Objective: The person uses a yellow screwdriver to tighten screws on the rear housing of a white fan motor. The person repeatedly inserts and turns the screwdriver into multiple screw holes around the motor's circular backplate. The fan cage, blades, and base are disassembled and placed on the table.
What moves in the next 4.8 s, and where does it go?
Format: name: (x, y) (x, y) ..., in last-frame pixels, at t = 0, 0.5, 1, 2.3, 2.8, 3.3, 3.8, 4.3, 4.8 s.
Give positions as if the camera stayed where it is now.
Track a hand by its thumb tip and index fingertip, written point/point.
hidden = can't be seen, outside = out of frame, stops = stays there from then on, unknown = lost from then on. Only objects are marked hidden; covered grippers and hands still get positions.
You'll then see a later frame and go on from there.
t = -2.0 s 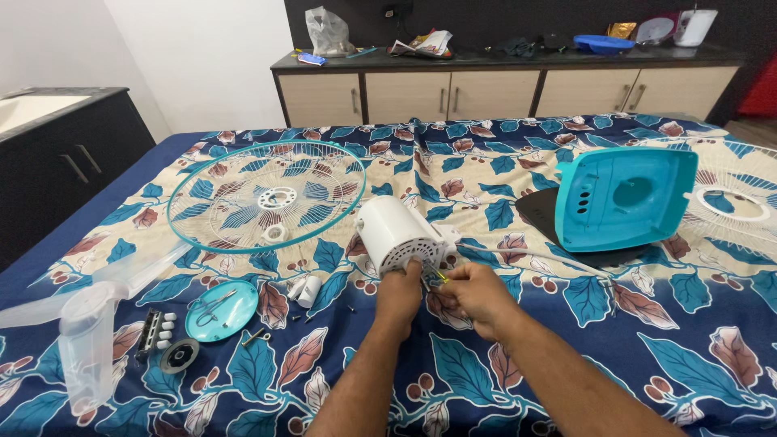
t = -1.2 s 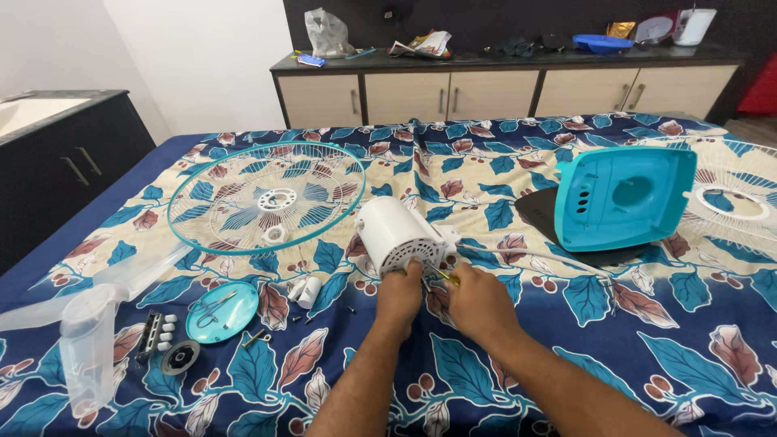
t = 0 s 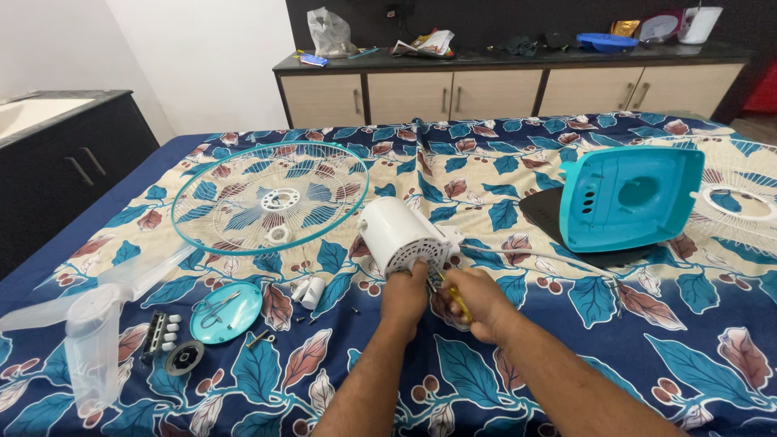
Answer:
yellow screwdriver: (454, 295) (447, 276) (454, 278) (354, 299) (262, 318) (270, 326) (291, 317) stops
left hand: (421, 260)/(421, 283) (420, 260)/(423, 284) (422, 260)/(423, 285) (291, 291)/(287, 304) (228, 332)/(219, 323) (227, 339)/(220, 327) (237, 342)/(228, 337) (275, 330)/(264, 327) (407, 270)/(409, 277)
right hand: (444, 282)/(443, 286) (452, 270)/(455, 278) (453, 283)/(460, 276) (326, 309)/(350, 322) (264, 329)/(251, 313) (280, 313)/(261, 306) (296, 322)/(288, 318) (383, 278)/(388, 270) (489, 241)/(487, 248)

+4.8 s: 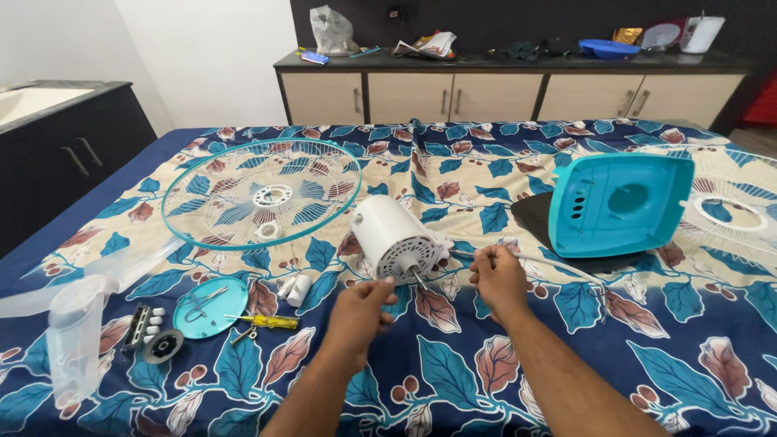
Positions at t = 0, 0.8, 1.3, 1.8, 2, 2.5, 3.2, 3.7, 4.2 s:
white fan motor: (393, 238) (407, 240) (396, 248) (403, 246) (408, 245) (433, 248) (444, 280) stops
left hand: (389, 282)/(393, 289) (400, 239)/(410, 252) (400, 256)/(380, 262) (412, 269)/(387, 251) (412, 263)/(393, 248) (433, 247)/(415, 228) (454, 289)/(436, 255) (465, 319)/(445, 244) (450, 288)/(444, 243)
right hand: (476, 252)/(475, 259) (481, 260)/(475, 266) (461, 271)/(462, 276) (451, 271)/(457, 272) (449, 270)/(454, 270) (476, 254)/(479, 267) (476, 258)/(468, 264) (466, 255)/(457, 260) (471, 249)/(456, 253)

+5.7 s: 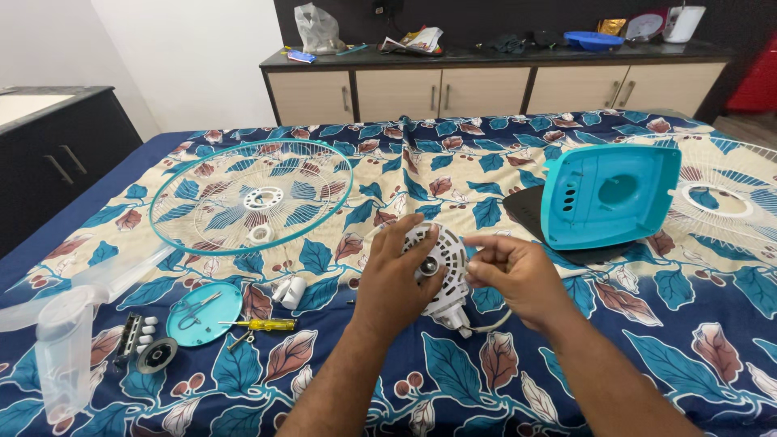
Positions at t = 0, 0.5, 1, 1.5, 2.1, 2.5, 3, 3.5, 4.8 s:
left hand: (443, 273)/(436, 231) (443, 272)/(433, 230) (445, 278)/(421, 232) (444, 280)/(423, 232) (444, 282)/(423, 233) (445, 281)/(425, 231) (447, 281)/(415, 220) (449, 281)/(415, 220) (308, 258)/(303, 226)
right hand: (472, 265)/(464, 247) (447, 264)/(446, 256) (448, 267)/(451, 257) (455, 266)/(454, 255) (450, 265)/(450, 255) (454, 266)/(449, 255) (452, 265)/(457, 257) (452, 258)/(464, 232) (421, 316)/(460, 219)

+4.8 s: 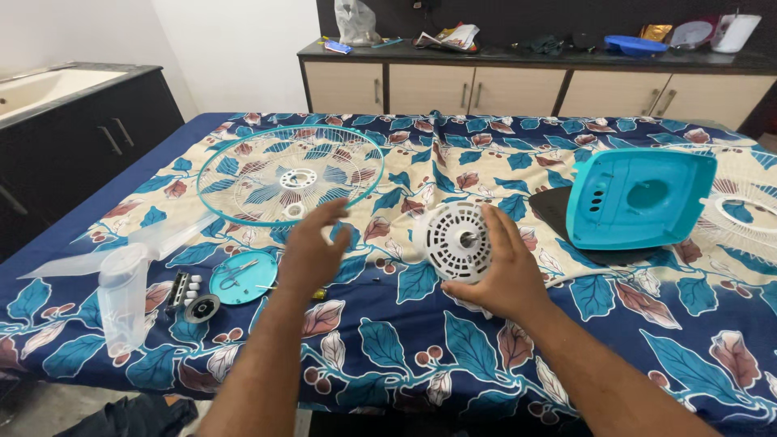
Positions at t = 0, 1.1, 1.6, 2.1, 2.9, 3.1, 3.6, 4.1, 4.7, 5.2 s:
white fan motor: (456, 242) (474, 249) (481, 243) stops
yellow screwdriver: (316, 294) (497, 242) (540, 218) (541, 263) (580, 214) (565, 208) (545, 205) (536, 208) (535, 216) (539, 214)
left hand: (347, 229)/(345, 200) (493, 243)/(490, 229) (469, 254)/(484, 204) (475, 265)/(483, 215) (488, 297)/(463, 202) (491, 291)/(465, 201) (480, 304)/(467, 203) (479, 304)/(465, 202) (473, 297)/(466, 197) (472, 298)/(467, 195)
right hand: (446, 290)/(488, 204) (460, 292)/(481, 223) (563, 215)/(549, 217) (546, 275)/(527, 250) (585, 216)/(562, 239) (561, 212)/(543, 221) (528, 208)/(566, 173) (520, 214)/(555, 187) (527, 210)/(542, 189) (529, 211)/(553, 191)

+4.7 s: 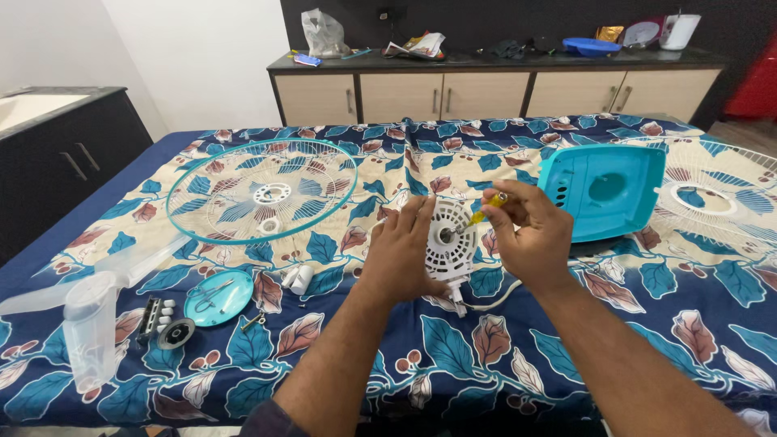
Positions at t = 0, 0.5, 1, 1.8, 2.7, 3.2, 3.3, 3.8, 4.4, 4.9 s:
right hand: (485, 207)/(497, 185) (487, 208)/(508, 187) (489, 202)/(506, 198) (481, 210)/(497, 199) (482, 199)/(509, 186) (495, 219)/(511, 213) (487, 218)/(516, 215) (471, 218)/(468, 202) (463, 214)/(475, 189) (489, 199)/(503, 179)

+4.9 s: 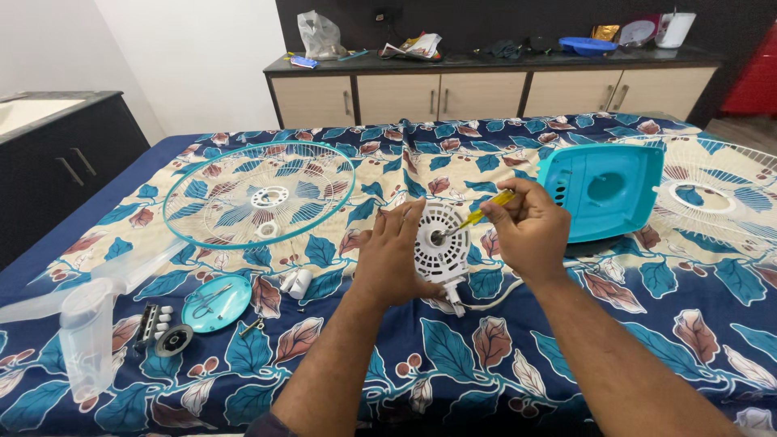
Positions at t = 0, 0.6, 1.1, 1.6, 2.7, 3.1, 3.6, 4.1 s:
white fan motor: (439, 240) (439, 241) (439, 242) (438, 241) (438, 241) (437, 240) (436, 241) (402, 243)
yellow screwdriver: (484, 209) (485, 212) (472, 219) (475, 216) (479, 209) (475, 218) (471, 215) hidden
left hand: (437, 297)/(419, 201) (436, 299)/(418, 201) (437, 301)/(419, 201) (436, 298)/(420, 202) (435, 297)/(418, 201) (436, 297)/(416, 201) (434, 297)/(413, 201) (426, 293)/(351, 226)
right hand: (485, 204)/(499, 184) (486, 206)/(497, 183) (474, 218)/(479, 191) (469, 213)/(489, 197) (481, 197)/(496, 185) (463, 206)/(495, 204) (468, 207)/(489, 199) (442, 310)/(442, 261)

